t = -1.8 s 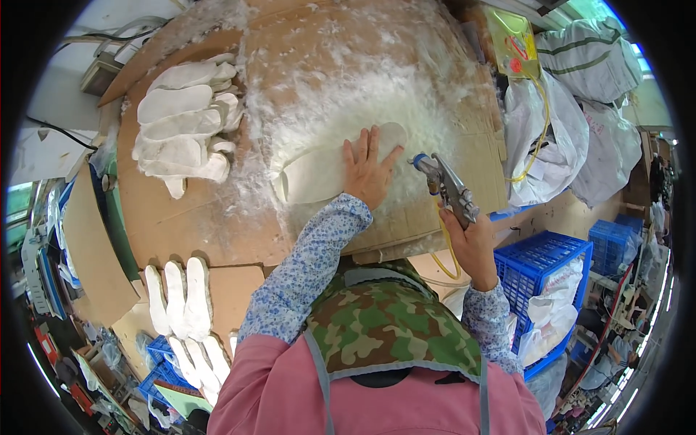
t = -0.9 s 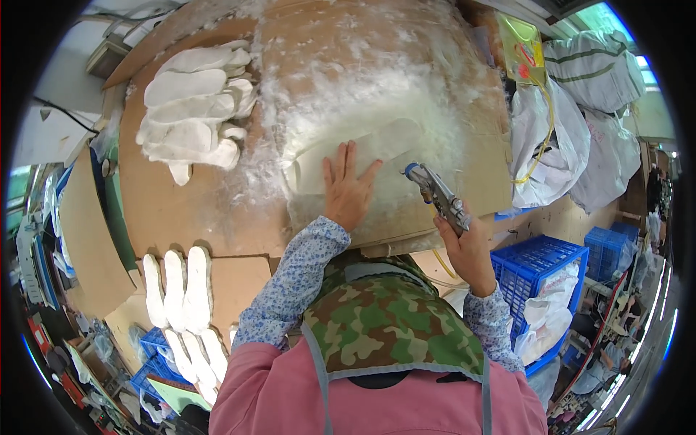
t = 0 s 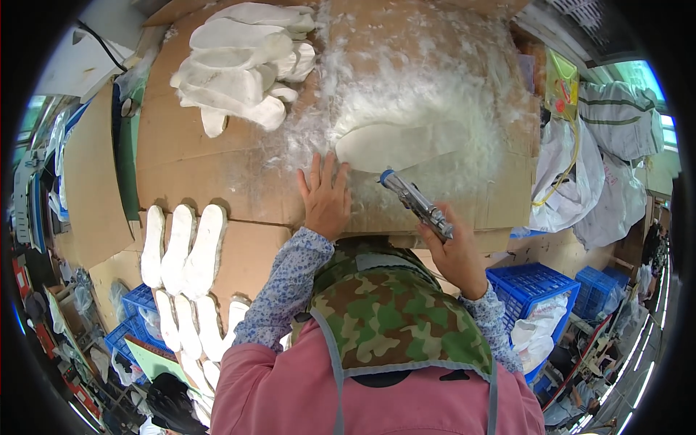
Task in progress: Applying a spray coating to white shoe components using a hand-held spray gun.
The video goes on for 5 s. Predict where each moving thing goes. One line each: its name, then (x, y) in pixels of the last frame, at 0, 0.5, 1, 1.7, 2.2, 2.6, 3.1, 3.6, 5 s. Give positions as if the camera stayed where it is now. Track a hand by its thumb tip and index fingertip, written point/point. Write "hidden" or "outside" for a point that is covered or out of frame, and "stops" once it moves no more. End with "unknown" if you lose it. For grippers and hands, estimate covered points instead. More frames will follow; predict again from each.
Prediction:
metal spray gun with blue nozzle: (416, 202) (439, 210) (462, 204) (465, 204) (487, 196) (472, 180) (443, 170) (447, 176) (495, 211)
white shoe insole: (400, 145) (402, 144) (405, 144) (406, 144) (405, 143) (295, 204) (238, 267) (236, 260) (236, 260)
white shoe insole: (237, 35) (237, 35) (237, 35) (237, 35) (237, 35) (237, 35) (237, 35) (237, 35) (445, 97)
left hand: (344, 192)/(345, 165) (338, 176)/(340, 159) (334, 162)/(335, 147) (334, 154)/(332, 140) (336, 150)/(337, 133) (244, 233)/(237, 217) (218, 315)/(215, 309) (183, 162)/(181, 148) (365, 70)/(364, 46)
right hand: (423, 227)/(429, 211) (443, 236)/(449, 220) (461, 229)/(467, 214) (465, 228)/(470, 213) (483, 223)/(485, 217) (474, 206)/(473, 193) (447, 197)/(443, 188) (449, 204)/(450, 198) (492, 233)/(495, 227)

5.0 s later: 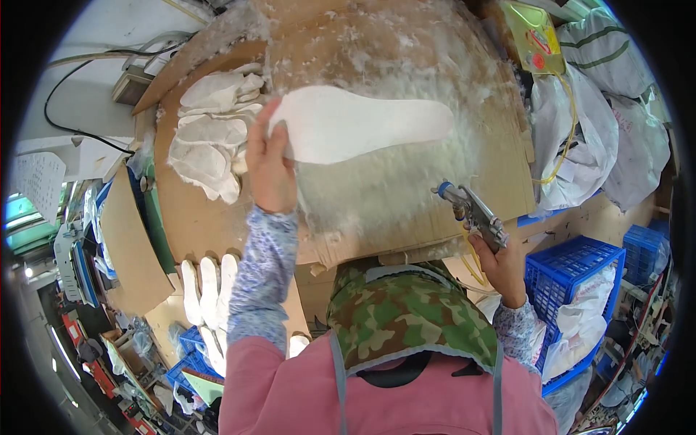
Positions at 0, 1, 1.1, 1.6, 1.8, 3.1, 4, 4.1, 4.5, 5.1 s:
metal spray gun with blue nozzle: (472, 213) (461, 186) (462, 187) (441, 200) (429, 204) (410, 219) (445, 209) (460, 202) (485, 180) (431, 169)
white shoe insole: (357, 123) (361, 176) (361, 175) (363, 173) (363, 171) (368, 170) (369, 167) (368, 167) (341, 186) (299, 295)
left hand: (282, 128)/(276, 104) (399, 188)/(407, 164) (400, 188)/(408, 163) (385, 199)/(394, 174) (372, 206)/(378, 182) (312, 203)/(306, 190) (309, 200)/(303, 187) (307, 200)/(301, 185) (298, 219)/(289, 203) (288, 342)/(277, 341)
right hand: (472, 238)/(476, 230) (459, 209)/(467, 198) (459, 209)/(468, 199) (443, 223)/(452, 209) (432, 227)/(441, 213) (416, 243)/(420, 226) (452, 231)/(455, 216) (464, 227)/(469, 213) (485, 213)/(484, 200) (442, 198)/(438, 183)

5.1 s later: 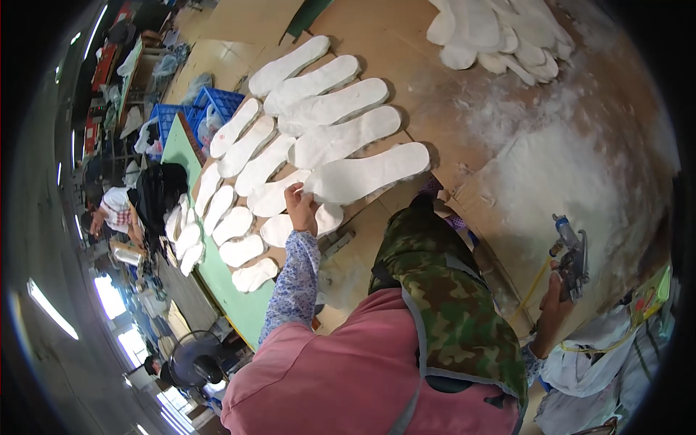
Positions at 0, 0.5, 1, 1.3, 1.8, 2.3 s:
metal spray gun with blue nozzle: (571, 256) (574, 246) (603, 300) hidden hidden hidden
left hand: (310, 194)/(301, 182) (296, 194)/(288, 184) (366, 164)/(367, 169) (340, 224)/(340, 230) (303, 268)/(307, 266) (282, 257)/(283, 246)
right hand: (555, 276)/(561, 264) (556, 266)/(559, 255) (592, 309)/(589, 304) (596, 291)/(591, 283) (598, 286)/(600, 282) (404, 228)/(407, 212)

